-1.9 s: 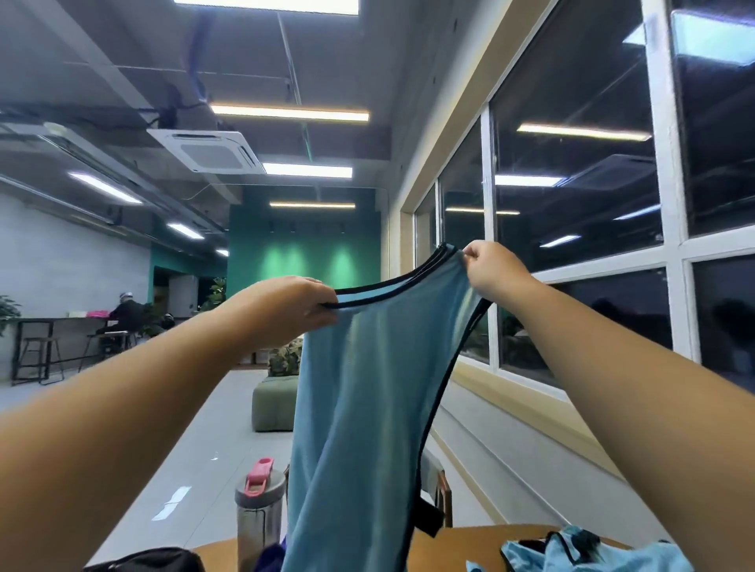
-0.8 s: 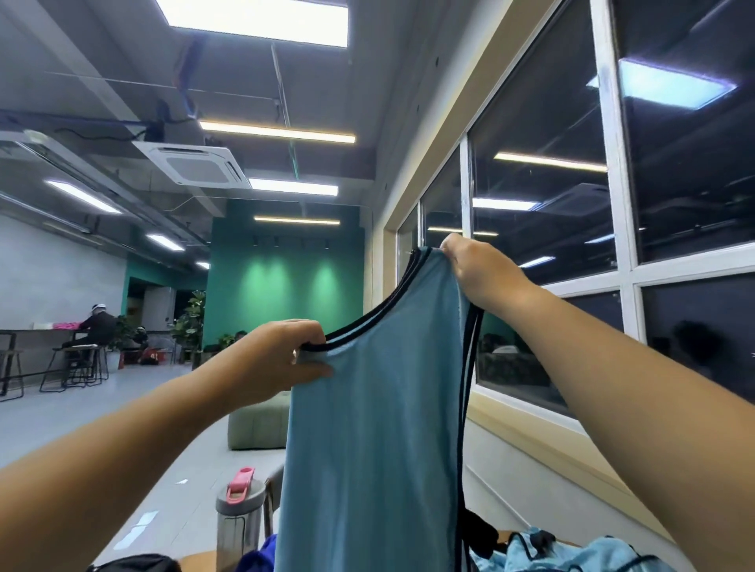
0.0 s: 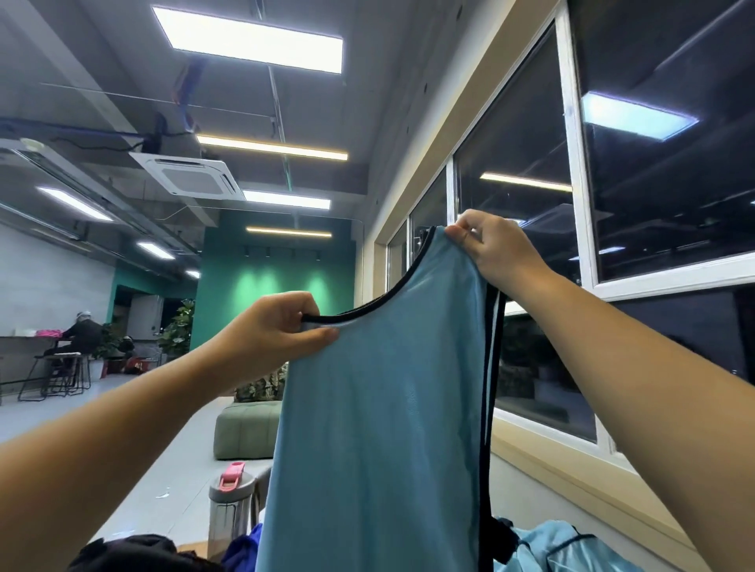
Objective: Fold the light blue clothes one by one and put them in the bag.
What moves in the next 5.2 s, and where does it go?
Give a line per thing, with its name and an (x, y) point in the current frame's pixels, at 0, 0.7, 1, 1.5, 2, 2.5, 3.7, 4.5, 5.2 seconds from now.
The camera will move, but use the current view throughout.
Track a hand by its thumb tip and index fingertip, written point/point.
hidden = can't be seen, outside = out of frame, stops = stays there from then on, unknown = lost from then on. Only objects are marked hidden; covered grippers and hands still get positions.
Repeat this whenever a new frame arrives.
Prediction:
light blue vest with black trim: (387, 430) outside outside outside outside outside outside outside outside
left hand: (335, 333)/(307, 340) (317, 541)/(304, 530) (303, 535)/(292, 529) outside outside outside outside outside outside
right hand: (442, 224)/(452, 242) (409, 439)/(409, 449) (399, 444)/(407, 456) (379, 484)/(387, 496) (364, 531)/(370, 539) outside outside outside outside

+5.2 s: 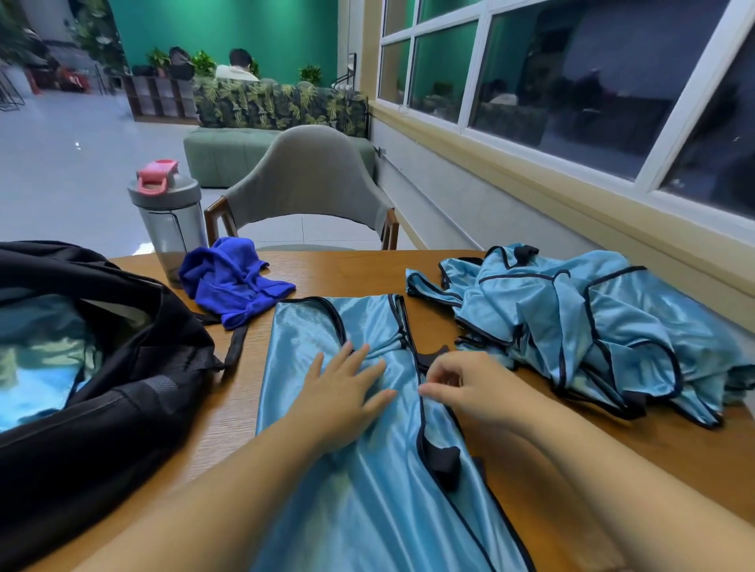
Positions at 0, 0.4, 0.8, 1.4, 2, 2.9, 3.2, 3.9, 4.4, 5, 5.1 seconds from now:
light blue vest with black trim: (377, 448) (386, 468) (388, 470) (401, 472) (395, 467) (399, 443) (392, 431) (391, 477) (392, 480) (399, 492) (398, 488)
left hand: (392, 388)/(387, 355) (406, 418)/(399, 379) (355, 408)/(335, 371) (376, 447)/(363, 392) (408, 396)/(410, 358) (406, 400)/(412, 358) (405, 386)/(410, 347) (373, 420)/(369, 385) (346, 395)/(353, 395) (380, 436)/(381, 394) (384, 441)/(396, 395)
right hand: (414, 388)/(424, 392) (443, 479)/(421, 443) (466, 448)/(471, 453) (517, 462)/(498, 433) (419, 357)/(440, 366) (376, 322)/(388, 312) (372, 293)/(382, 285) (410, 378)/(407, 372) (443, 387)/(432, 362) (418, 378)/(428, 399) (416, 374)/(426, 382)

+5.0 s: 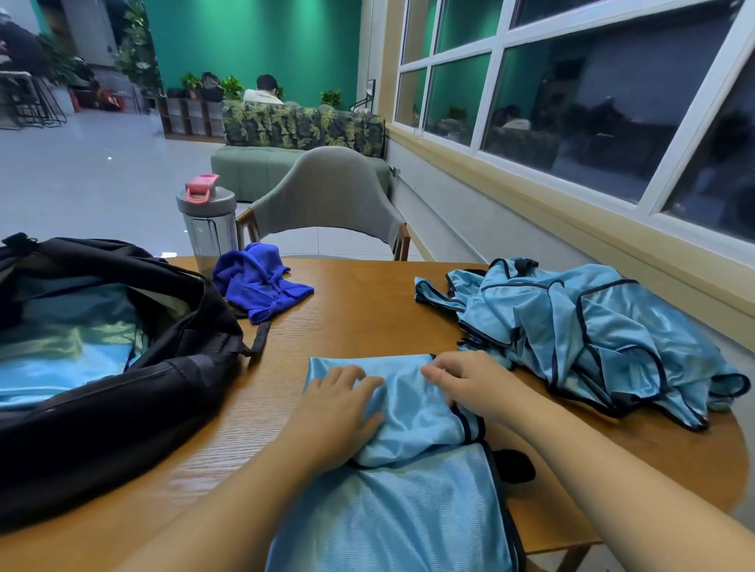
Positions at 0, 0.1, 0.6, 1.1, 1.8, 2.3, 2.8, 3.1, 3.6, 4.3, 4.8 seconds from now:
light blue vest with black trim: (401, 466) (401, 464) (397, 467) (397, 468) (391, 462) (369, 415) (361, 440) (363, 455) (358, 464) (353, 466) (337, 462)
left hand: (386, 414)/(387, 383) (389, 420)/(401, 384) (385, 435)/(402, 399) (383, 435)/(401, 400) (364, 385)/(360, 356) (320, 300)/(315, 297) (295, 369)/(303, 361) (290, 486)/(304, 479) (303, 449)/(303, 416) (307, 405)/(293, 408) (296, 420)/(278, 365)
right hand: (421, 366)/(430, 387) (420, 365)/(428, 373) (415, 377)/(428, 381) (420, 378)/(429, 381) (425, 393)/(432, 383) (414, 331)/(415, 317) (425, 386)/(423, 360) (440, 480)/(423, 444) (398, 407)/(415, 419) (360, 411)/(371, 368) (361, 376)/(368, 362)

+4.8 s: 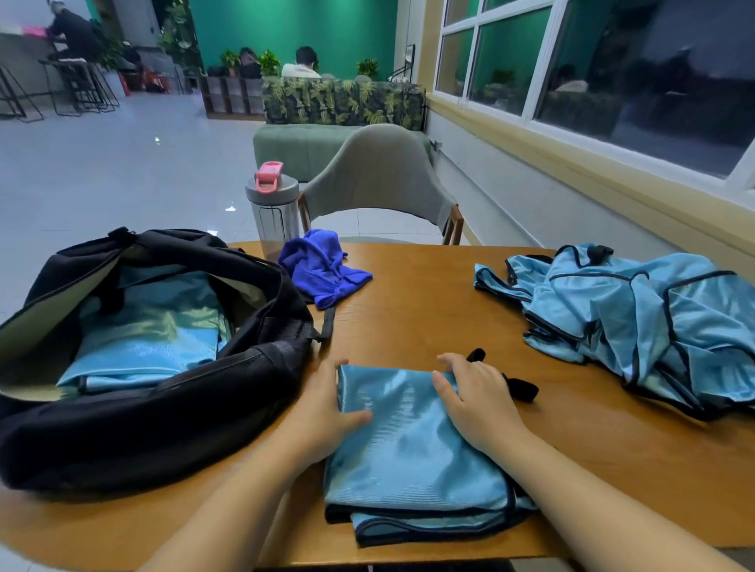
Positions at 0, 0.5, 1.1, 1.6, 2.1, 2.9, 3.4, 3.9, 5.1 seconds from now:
light blue vest with black trim: (413, 448) (360, 393) (302, 364) (217, 379) (207, 368) (170, 354) (155, 340) (161, 327) (162, 324)
left hand: (374, 407)/(353, 353) (346, 327)/(354, 256) (233, 339)/(226, 326) (128, 302)/(86, 306) (128, 353)/(120, 352) (102, 345)/(112, 332) (106, 327)/(79, 294) (172, 342)/(169, 308) (327, 315)/(328, 300)
right hand: (434, 367)/(437, 352) (364, 350)/(346, 321) (310, 293)/(291, 284) (261, 314)/(269, 298) (242, 307)/(258, 298) (193, 295)/(191, 296) (179, 317)/(186, 267) (153, 364)/(168, 317) (345, 301)/(331, 294)

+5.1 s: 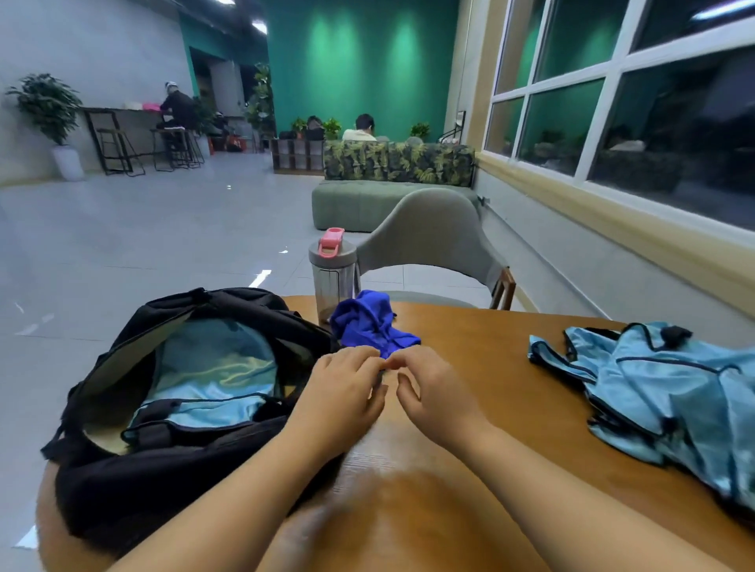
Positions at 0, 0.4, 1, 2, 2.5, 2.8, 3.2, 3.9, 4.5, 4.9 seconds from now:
light blue vest with black trim: (702, 407) (702, 407) (702, 407) outside outside outside (654, 506) (600, 506) (565, 472) (585, 489)
left hand: (381, 388)/(382, 371) (454, 436)/(460, 404) (468, 449)/(464, 418) (475, 452)/(469, 426) (520, 422)/(493, 366) (475, 405)/(484, 369) (379, 357)/(376, 323) (486, 503)/(486, 475) (403, 343)/(400, 326) (499, 445)/(509, 421)
right hand: (400, 375)/(385, 366) (476, 421)/(463, 392) (633, 442)/(647, 423) (641, 381)/(634, 368) (502, 376)/(493, 364) (506, 406)/(489, 362) (530, 447)/(517, 410) (522, 473)/(512, 442) (554, 441)/(550, 408) (523, 484)/(540, 478)

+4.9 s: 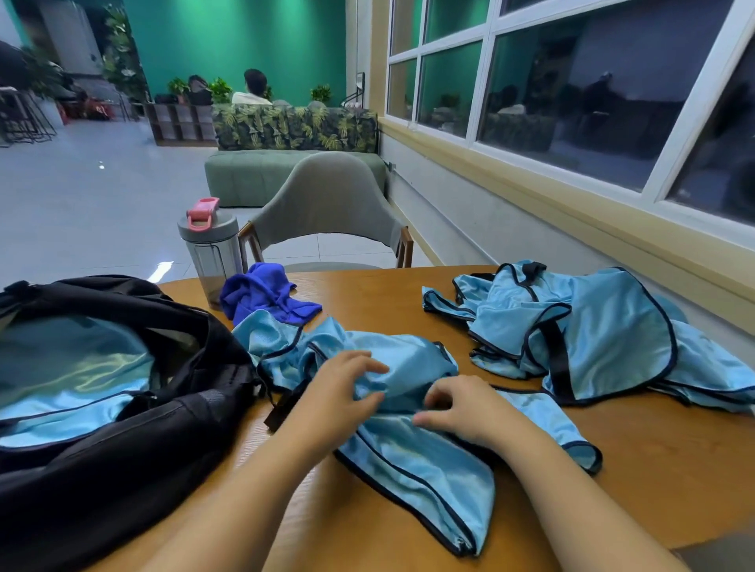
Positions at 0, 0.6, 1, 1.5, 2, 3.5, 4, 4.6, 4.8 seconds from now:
light blue vest with black trim: (401, 407) (411, 402) (361, 387) (353, 398) (357, 396) (366, 339) (364, 360) (350, 337) (352, 337)
left hand: (384, 390)/(391, 366) (395, 418)/(396, 384) (287, 336)/(279, 334) (320, 342)/(304, 303) (322, 325)/(324, 306) (299, 183)/(299, 170) (367, 276)/(342, 304) (354, 249)/(327, 188) (354, 255)/(331, 192)
right hand: (409, 419)/(425, 411) (398, 344)/(394, 347) (366, 385)/(362, 336) (362, 329)/(357, 292) (346, 351)/(331, 328) (402, 250)/(392, 254) (340, 247)/(344, 239) (361, 279)/(372, 228) (374, 266)/(374, 216)

